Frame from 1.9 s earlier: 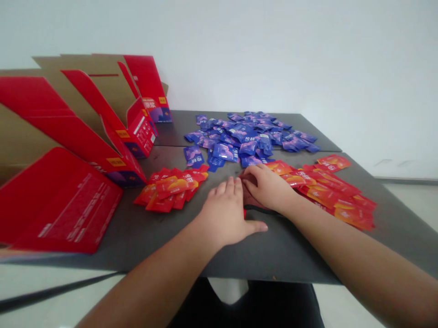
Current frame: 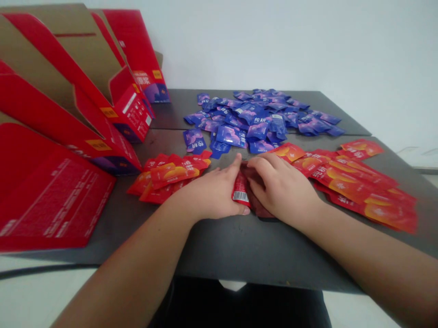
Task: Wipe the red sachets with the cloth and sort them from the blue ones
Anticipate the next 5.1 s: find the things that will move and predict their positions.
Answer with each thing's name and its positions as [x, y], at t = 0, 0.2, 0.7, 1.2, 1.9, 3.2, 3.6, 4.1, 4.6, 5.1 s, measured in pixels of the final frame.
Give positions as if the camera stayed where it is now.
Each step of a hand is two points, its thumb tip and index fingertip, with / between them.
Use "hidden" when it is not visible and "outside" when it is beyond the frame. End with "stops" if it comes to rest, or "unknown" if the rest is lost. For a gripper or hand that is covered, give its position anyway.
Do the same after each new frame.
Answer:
brown cloth: [259, 199] [257, 199] [258, 184] [272, 190] [261, 193] [271, 170] [268, 173] [268, 173] [267, 176] [264, 174]
red sachet: [240, 190] [240, 191] [246, 184] [246, 190] [245, 194] [162, 155] [178, 170] [189, 169] [173, 168] [202, 199]
left hand: [247, 211]/[239, 153] [249, 210]/[238, 152] [248, 207]/[236, 152] [241, 209]/[242, 158] [240, 213]/[241, 159] [157, 163]/[162, 176] [176, 170]/[167, 158] [198, 180]/[180, 152] [171, 157]/[164, 148] [146, 148]/[141, 146]
right hand: [251, 178]/[245, 170] [248, 184]/[251, 173] [262, 188]/[256, 180] [272, 190]/[259, 185] [262, 191]/[243, 183] [272, 164]/[266, 150] [267, 169]/[263, 154] [267, 172]/[259, 156] [266, 173]/[258, 157] [264, 174]/[257, 158]

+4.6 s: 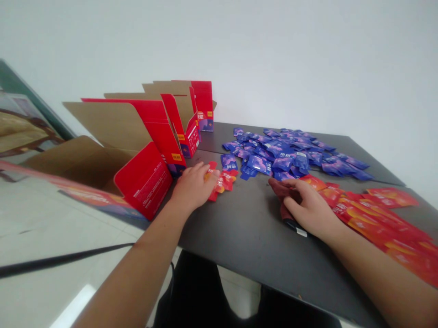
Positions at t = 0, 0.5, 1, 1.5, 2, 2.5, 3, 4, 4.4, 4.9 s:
brown cloth: [287, 200] [285, 199] [284, 200] [282, 201] [275, 217] [274, 216] [273, 216] [275, 240] [264, 233] [315, 268]
red sachet: [214, 180] [230, 209] [230, 209] [230, 209] [236, 206] [232, 204] [224, 183] [209, 181] stops
red sachet: hidden hidden hidden hidden hidden hidden hidden [321, 190] [307, 174] [230, 203]
red sachet: hidden hidden hidden hidden hidden hidden hidden hidden [310, 180] [272, 226]
open red cardboard box: [106, 166] [106, 166] [103, 167] [109, 163] [117, 160] stops
left hand: [217, 172]/[209, 165] [202, 163]/[195, 161] [153, 201]/[37, 203] [166, 198]/[98, 182] [251, 212]/[235, 181] [233, 218]/[231, 209] [219, 178]/[220, 176] [311, 193]/[309, 185] [290, 172]/[297, 172] [253, 220]/[262, 215]
right hand: [286, 198]/[280, 184] [284, 198]/[279, 185] [284, 199]/[279, 187] [282, 200]/[276, 188] [280, 220]/[266, 208] [279, 220]/[267, 211] [279, 221]/[266, 211] [276, 245]/[270, 239] [279, 245]/[262, 230] [275, 230]/[261, 203]

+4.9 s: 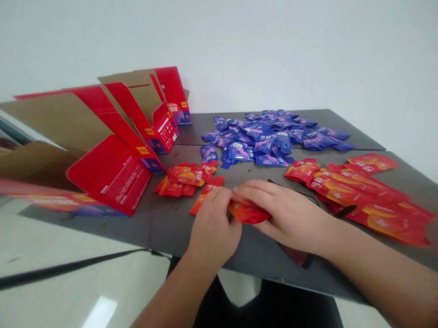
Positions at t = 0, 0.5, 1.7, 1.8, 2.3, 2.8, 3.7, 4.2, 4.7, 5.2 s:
brown cloth: [291, 250] [277, 238] [273, 237] [274, 237] [277, 238] [270, 203] [260, 179] [265, 215] [279, 174] [268, 198]
red sachet: [205, 196] [215, 192] [198, 165] [193, 156] [192, 168] [182, 174] stops
red sachet: [248, 212] [253, 202] [249, 199] [249, 198] [248, 200] [241, 202] [250, 210] [249, 219] [246, 193] [248, 211]
left hand: [231, 210]/[237, 203] [209, 212]/[211, 199] [185, 173]/[189, 163] [177, 168]/[179, 152] [195, 174]/[179, 157] [253, 230]/[239, 182] [262, 240]/[243, 179] [260, 238]/[240, 177] [253, 215]/[258, 206] [261, 236]/[257, 194]
right hand: [251, 216]/[234, 190] [249, 206]/[236, 196] [247, 204]/[235, 193] [247, 204]/[236, 193] [248, 207]/[235, 196] [272, 207]/[264, 196] [261, 181]/[254, 170] [256, 206]/[241, 207] [274, 161]/[278, 154] [260, 190]/[255, 171]

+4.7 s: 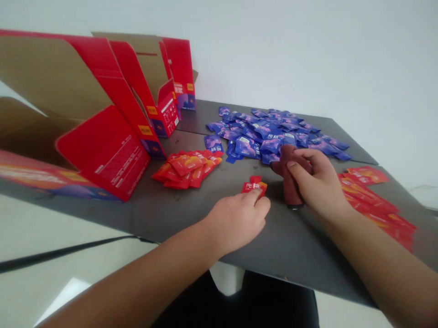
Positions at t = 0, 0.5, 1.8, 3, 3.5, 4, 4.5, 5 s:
brown cloth: [290, 175] [284, 199] [274, 208] [270, 221] [267, 208] [267, 225] [279, 188] [279, 189]
red sachet: [254, 190] [254, 209] [250, 210] [248, 212] [253, 210] [253, 198] [260, 207] [203, 152]
left hand: [260, 213]/[264, 205] [267, 235]/[265, 192] [255, 234]/[247, 174] [257, 230]/[253, 187] [259, 230]/[240, 172] [259, 232]/[247, 172] [269, 237]/[262, 200] [192, 149]/[192, 148]
right hand: [288, 161]/[291, 155] [276, 189]/[274, 170] [263, 196]/[255, 186] [260, 207]/[249, 200] [260, 198]/[251, 196] [268, 224]/[248, 217] [275, 177]/[269, 169] [274, 178]/[270, 168]

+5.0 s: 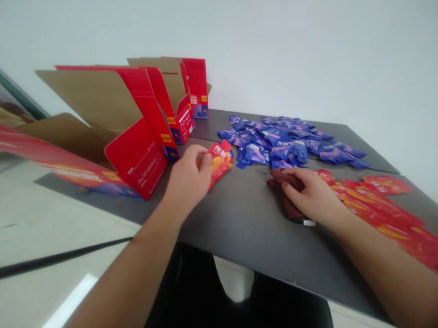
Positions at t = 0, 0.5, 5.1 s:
brown cloth: [289, 194] [287, 195] [280, 221]
red sachet: [217, 158] [214, 165] [208, 167]
left hand: [207, 155]/[207, 153] [202, 164]/[206, 159] [335, 193]/[318, 178]
right hand: [284, 183]/[280, 174] [279, 187]/[275, 178] [269, 213]/[261, 188]

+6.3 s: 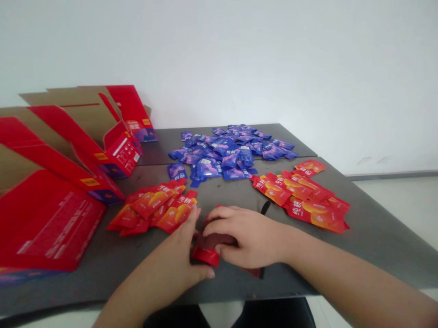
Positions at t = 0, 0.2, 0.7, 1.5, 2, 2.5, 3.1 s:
brown cloth: [222, 242] [220, 248] [235, 224] [221, 224] [221, 242] [216, 263] [230, 220]
red sachet: [206, 252] [207, 247] [215, 242] [216, 243] [212, 233] [213, 231] [216, 241]
left hand: [209, 268]/[196, 208] [209, 268]/[201, 207] [219, 262]/[198, 207] [221, 263]/[199, 210] [217, 259]/[199, 207] [207, 262]/[200, 210] [220, 264]/[198, 208]
right hand: [221, 251]/[204, 243] [213, 252]/[209, 253] [224, 217]/[213, 206] [217, 219]/[213, 219] [221, 247]/[203, 235] [218, 266]/[204, 267] [217, 210]/[217, 209]

